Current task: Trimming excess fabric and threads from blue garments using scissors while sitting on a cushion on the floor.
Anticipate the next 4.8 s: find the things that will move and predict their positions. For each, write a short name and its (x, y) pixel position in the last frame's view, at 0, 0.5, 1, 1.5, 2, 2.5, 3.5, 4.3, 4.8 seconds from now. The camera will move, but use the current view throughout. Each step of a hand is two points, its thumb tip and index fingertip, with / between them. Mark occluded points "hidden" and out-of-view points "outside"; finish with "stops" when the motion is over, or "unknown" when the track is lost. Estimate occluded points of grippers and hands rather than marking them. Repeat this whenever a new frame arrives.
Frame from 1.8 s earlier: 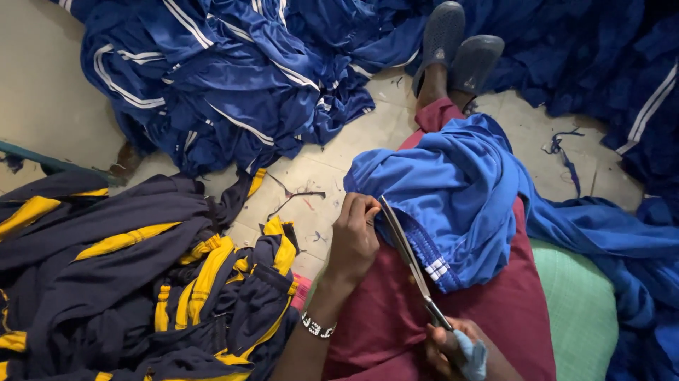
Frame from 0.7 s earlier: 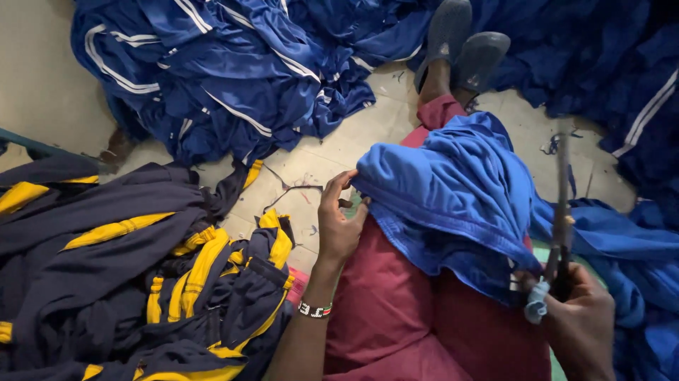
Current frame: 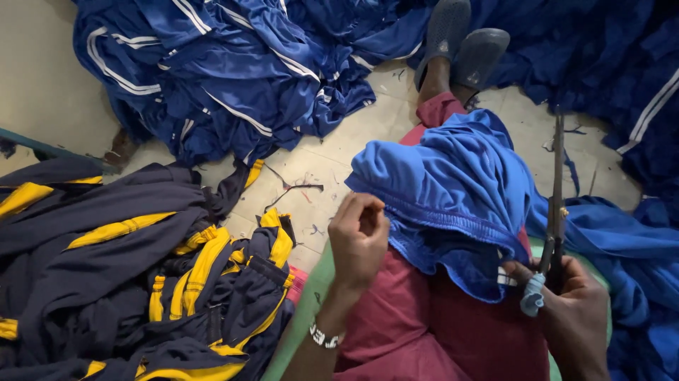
large tailor's scissors: (556, 216) (564, 227) (531, 240) (460, 246) (462, 241) (494, 232) (461, 248) (530, 151) (449, 242)
blue track pants: (467, 190) (474, 196) (478, 207) (481, 196) (480, 194) (480, 195) (483, 195) (484, 238) (513, 226)
left hand: (379, 213)/(384, 209) (395, 211)/(396, 212) (391, 196)/(380, 168) (406, 212)/(389, 173) (410, 212)/(389, 170) (380, 200)/(384, 185) (392, 209)/(391, 190) unknown
right hand: (505, 266)/(526, 269) (501, 299)/(536, 292) (517, 309)/(540, 293) (452, 323)/(499, 298) (455, 315)/(503, 298) (474, 308)/(534, 297) (455, 323)/(497, 306) (496, 211)/(528, 203) (432, 297)/(446, 289)

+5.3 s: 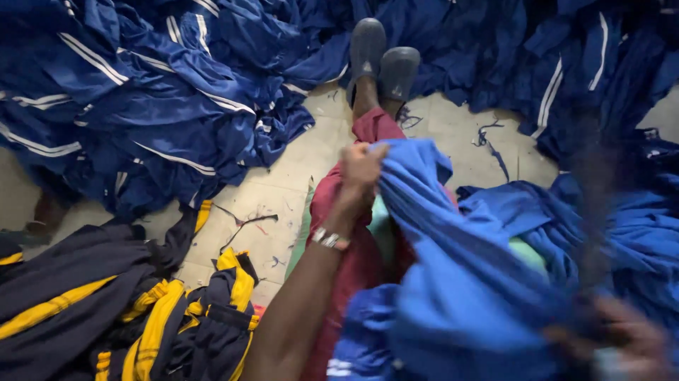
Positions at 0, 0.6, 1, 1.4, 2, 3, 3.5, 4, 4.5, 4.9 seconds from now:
large tailor's scissors: (592, 254) (517, 158) (377, 175) (409, 141) (384, 201) (445, 147) (389, 160) (393, 162) (370, 182) (342, 174)
blue track pants: (477, 275) (450, 213) (452, 211) (394, 200) (408, 211) (424, 195) (456, 201) (464, 202) (445, 192) (439, 194)
left hand: (389, 152)/(381, 163) (307, 190)/(297, 190) (309, 179)/(301, 181) (301, 198)/(296, 214) (334, 247)/(318, 209) (309, 201)/(305, 202) (323, 224)/(321, 220) (320, 185)/(317, 193) (303, 223)/(295, 187) (306, 230)/(285, 194)
right hand: (518, 354)/(524, 312) (497, 245)/(491, 205) (393, 227)/(398, 213) (402, 196)/(413, 188) (371, 250)/(384, 242) (459, 201)/(464, 194) (389, 206)/(404, 200) (382, 218)/(405, 212) (385, 230)/(396, 219) (329, 217)/(348, 214)

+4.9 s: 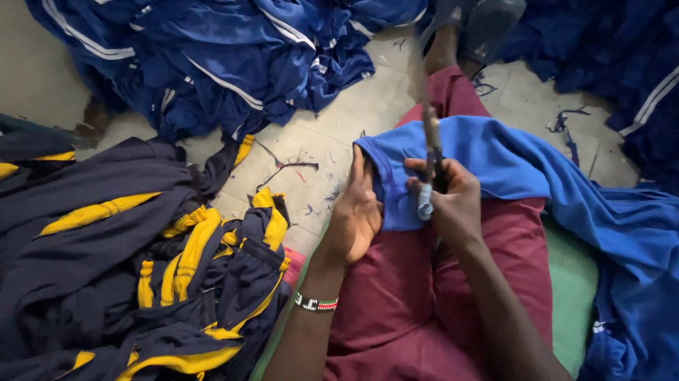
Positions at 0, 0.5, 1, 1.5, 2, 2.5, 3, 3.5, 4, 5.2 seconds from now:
large tailor's scissors: (432, 132) (448, 133) (450, 134) (447, 136) (444, 137) (445, 137) (453, 241) (441, 245) (434, 262) (436, 264)
blue track pants: (552, 180) (553, 176) (563, 177) (565, 177) (568, 178) (567, 179) (559, 177) (560, 178) (566, 179) (568, 183)
left hand: (375, 189)/(353, 143) (408, 189)/(395, 176) (380, 183)/(388, 184) (381, 181)/(384, 181) (390, 180)/(393, 185) (404, 182)/(398, 164) (388, 171)/(389, 167) (393, 177)/(391, 165) (382, 174)/(386, 175) (367, 174)/(374, 178)
right hand: (403, 180)/(426, 180) (407, 185)/(429, 191) (410, 183)/(432, 190) (409, 181)/(428, 186) (411, 184)/(431, 192) (412, 184)/(431, 191) (457, 303)/(468, 305) (447, 290)/(443, 313) (470, 327)/(453, 325) (451, 316)/(447, 322)

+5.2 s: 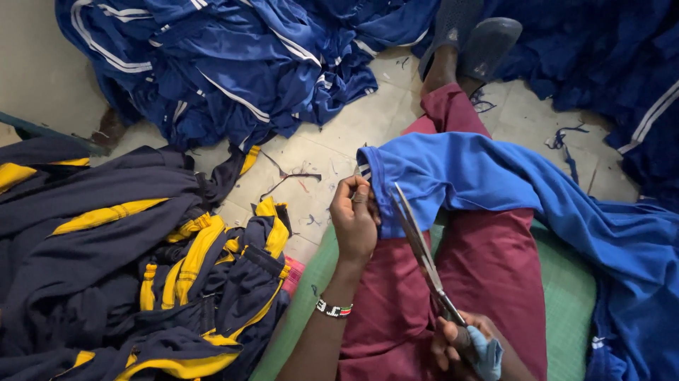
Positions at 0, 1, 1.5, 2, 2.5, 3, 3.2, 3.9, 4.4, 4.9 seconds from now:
large tailor's scissors: (432, 275) (436, 279) (432, 279) (440, 281) (439, 281) (434, 287) (434, 286) (421, 288) (419, 282) (434, 289)
left hand: (363, 184)/(369, 188) (378, 199)/(380, 201) (367, 198)/(370, 201) (379, 209)/(383, 208) (389, 209)/(387, 206) (376, 213)/(382, 200) (379, 205)/(383, 205) (373, 209)/(378, 211) (372, 210)/(377, 212) (389, 221)/(386, 211)
right hand: (445, 327)/(442, 334) (448, 334)/(448, 340) (474, 338)/(452, 342) (460, 344)/(461, 351) (456, 340)/(458, 356) (469, 354)/(455, 358) (457, 352)/(459, 359) (447, 342)/(452, 350) (444, 336)/(441, 342) (457, 350)/(462, 371)

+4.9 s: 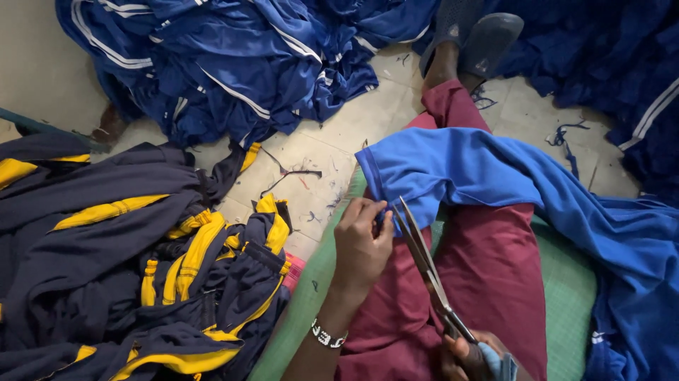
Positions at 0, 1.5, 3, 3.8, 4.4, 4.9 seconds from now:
large tailor's scissors: (433, 282) (428, 277) (442, 152) (458, 111) (467, 116) (460, 110)
blue track pants: (552, 188) (553, 188) (562, 189) (559, 181) (573, 180) (566, 183)
left hand: (389, 213)/(386, 203) (370, 207)/(376, 211) (377, 183)/(391, 143) (409, 172)/(419, 148) (410, 146)/(411, 153) (394, 164)/(404, 156)
right hand: (456, 342)/(461, 363) (449, 345)/(454, 356) (410, 202)/(431, 201) (421, 167)/(438, 170) (432, 164)/(449, 171) (423, 166)/(439, 169)

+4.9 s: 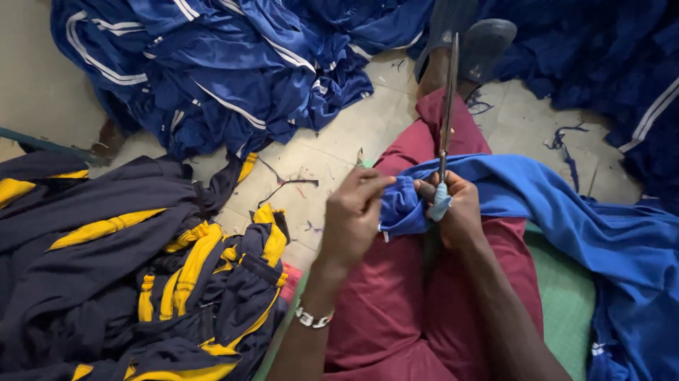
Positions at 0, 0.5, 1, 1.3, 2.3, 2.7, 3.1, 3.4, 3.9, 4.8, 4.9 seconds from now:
large tailor's scissors: (446, 129) (443, 131) (426, 245) (414, 273) (410, 271) (403, 271) (404, 275) (402, 274) (401, 269) (404, 277) (402, 275)
left hand: (378, 188)/(388, 180) (377, 184)/(381, 185) (367, 190)/(373, 191) (365, 189)/(372, 190) (367, 194)/(374, 194) (367, 195)/(375, 196) (364, 193)/(371, 191) (365, 194)/(372, 192) (362, 197)/(372, 197) (358, 192)/(366, 193) (357, 192)/(365, 193)
right hand: (411, 185)/(427, 188) (409, 181)/(430, 185) (425, 299)/(432, 302) (436, 326)/(435, 339) (441, 323)/(433, 340) (417, 321)/(402, 356) (414, 330)/(407, 360) (411, 325)/(410, 351) (416, 325)/(413, 335) (433, 328)/(421, 345) (425, 327)/(413, 354)

